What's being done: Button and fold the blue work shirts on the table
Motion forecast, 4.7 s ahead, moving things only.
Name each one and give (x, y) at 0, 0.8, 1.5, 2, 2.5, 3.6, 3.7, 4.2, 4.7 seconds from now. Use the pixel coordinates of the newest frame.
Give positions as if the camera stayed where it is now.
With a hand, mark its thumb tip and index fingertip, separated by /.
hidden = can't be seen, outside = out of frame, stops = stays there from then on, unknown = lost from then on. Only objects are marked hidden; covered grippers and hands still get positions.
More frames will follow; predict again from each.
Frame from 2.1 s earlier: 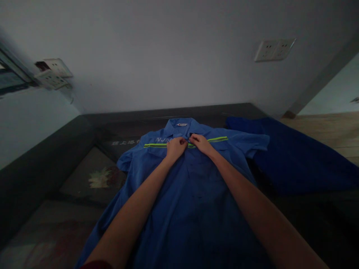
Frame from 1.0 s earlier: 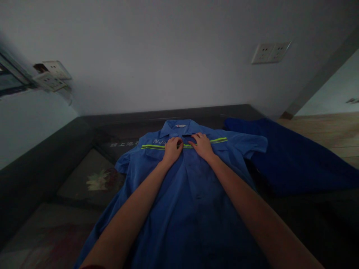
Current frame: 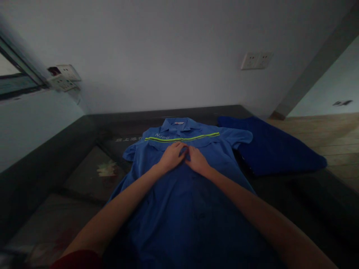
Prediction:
left hand: (182, 153)/(187, 147) (184, 154)/(185, 152) (186, 157)/(184, 156) (185, 157)/(184, 157) (186, 154)/(187, 153) (185, 155)/(186, 156) (184, 155)/(186, 156) (186, 154)/(184, 156) (184, 155)/(183, 156)
right hand: (186, 160)/(185, 154) (193, 152)/(192, 152) (192, 152)/(191, 152) (191, 155)/(189, 153) (191, 154)/(190, 150) (191, 154)/(188, 156) (190, 154)/(188, 157) stops

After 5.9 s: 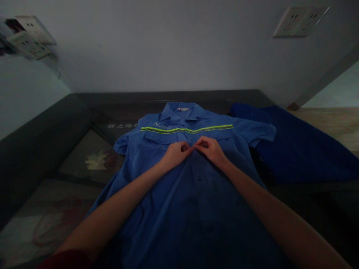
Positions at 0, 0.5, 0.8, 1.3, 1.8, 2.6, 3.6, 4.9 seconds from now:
left hand: (193, 148)/(189, 153) (194, 149)/(185, 153) (191, 151)/(185, 153) (190, 150)/(187, 152) (191, 148)/(188, 152) (191, 147)/(187, 151) (191, 146)/(188, 152) (155, 166)/(163, 155)
right hand: (192, 146)/(196, 148) (192, 147)/(196, 148) (192, 147)/(196, 148) (192, 145)/(194, 146) (194, 143)/(194, 146) (194, 149)/(193, 146) (196, 145)/(194, 145) (210, 160)/(204, 155)

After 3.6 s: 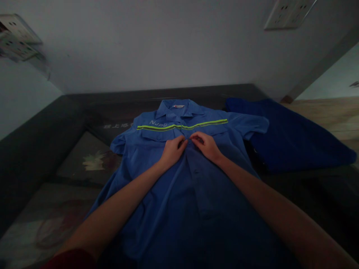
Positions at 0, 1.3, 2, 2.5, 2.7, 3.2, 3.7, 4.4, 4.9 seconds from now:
left hand: (188, 142)/(185, 148) (152, 163)/(161, 152) (189, 175)/(192, 172) (193, 179)/(193, 174) (193, 179)/(191, 177) (193, 176)/(193, 175) stops
right hand: (192, 140)/(190, 140) (206, 154)/(200, 149) (201, 183)/(200, 179) (205, 177)/(200, 175) (204, 176)/(198, 174) (201, 175)/(199, 172) (201, 173)/(198, 170) stops

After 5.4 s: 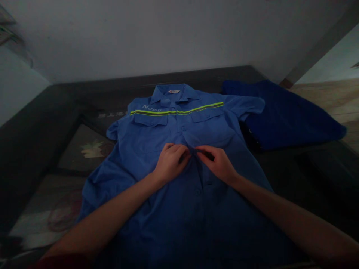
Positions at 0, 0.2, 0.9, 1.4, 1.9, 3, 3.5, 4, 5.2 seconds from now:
left hand: (189, 155)/(188, 156) (188, 155)/(188, 156) (187, 153)/(189, 153) (186, 157)/(190, 155) (188, 156)/(192, 149) (189, 154)/(183, 162) (189, 154)/(186, 159) (191, 157)/(188, 159) (190, 152)/(190, 154)

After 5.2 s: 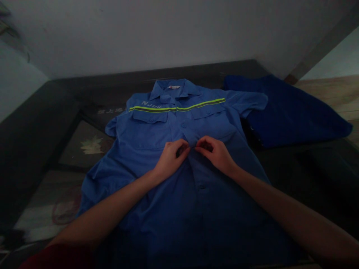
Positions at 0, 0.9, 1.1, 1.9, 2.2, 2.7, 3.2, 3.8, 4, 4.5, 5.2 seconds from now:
left hand: (190, 149)/(189, 150) (189, 150)/(189, 152) (189, 151)/(188, 153) (190, 174)/(191, 175) (197, 194)/(194, 188) (197, 193)/(194, 193) (196, 190)/(195, 191) (197, 192)/(195, 193) (196, 192)/(194, 194) (193, 190)/(197, 192) (192, 194)/(197, 186)
right hand: (193, 148)/(196, 149) (193, 151)/(194, 151) (194, 152)/(196, 151) (206, 193)/(204, 191) (210, 190)/(211, 190) (212, 187)/(212, 188) (209, 188)/(206, 187) (205, 189)/(199, 189) (205, 187)/(200, 187) (204, 192)/(203, 194) (203, 193)/(201, 195)

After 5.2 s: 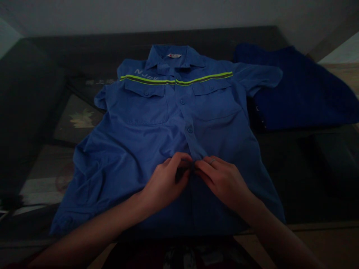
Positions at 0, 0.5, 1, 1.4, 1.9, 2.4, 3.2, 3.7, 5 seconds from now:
left hand: (185, 170)/(191, 162) (188, 169)/(189, 159) (190, 167)/(184, 178) (190, 166)/(184, 177) (190, 166)/(185, 177) (191, 168)/(186, 175) (191, 170)/(188, 172) stops
right hand: (197, 170)/(195, 171) (196, 170)/(195, 172) (197, 170)/(193, 173) (195, 169)/(194, 173) (198, 169)/(195, 173) (198, 166)/(198, 174) (198, 165)/(200, 173) (201, 164)/(204, 166) (195, 167)/(196, 169)

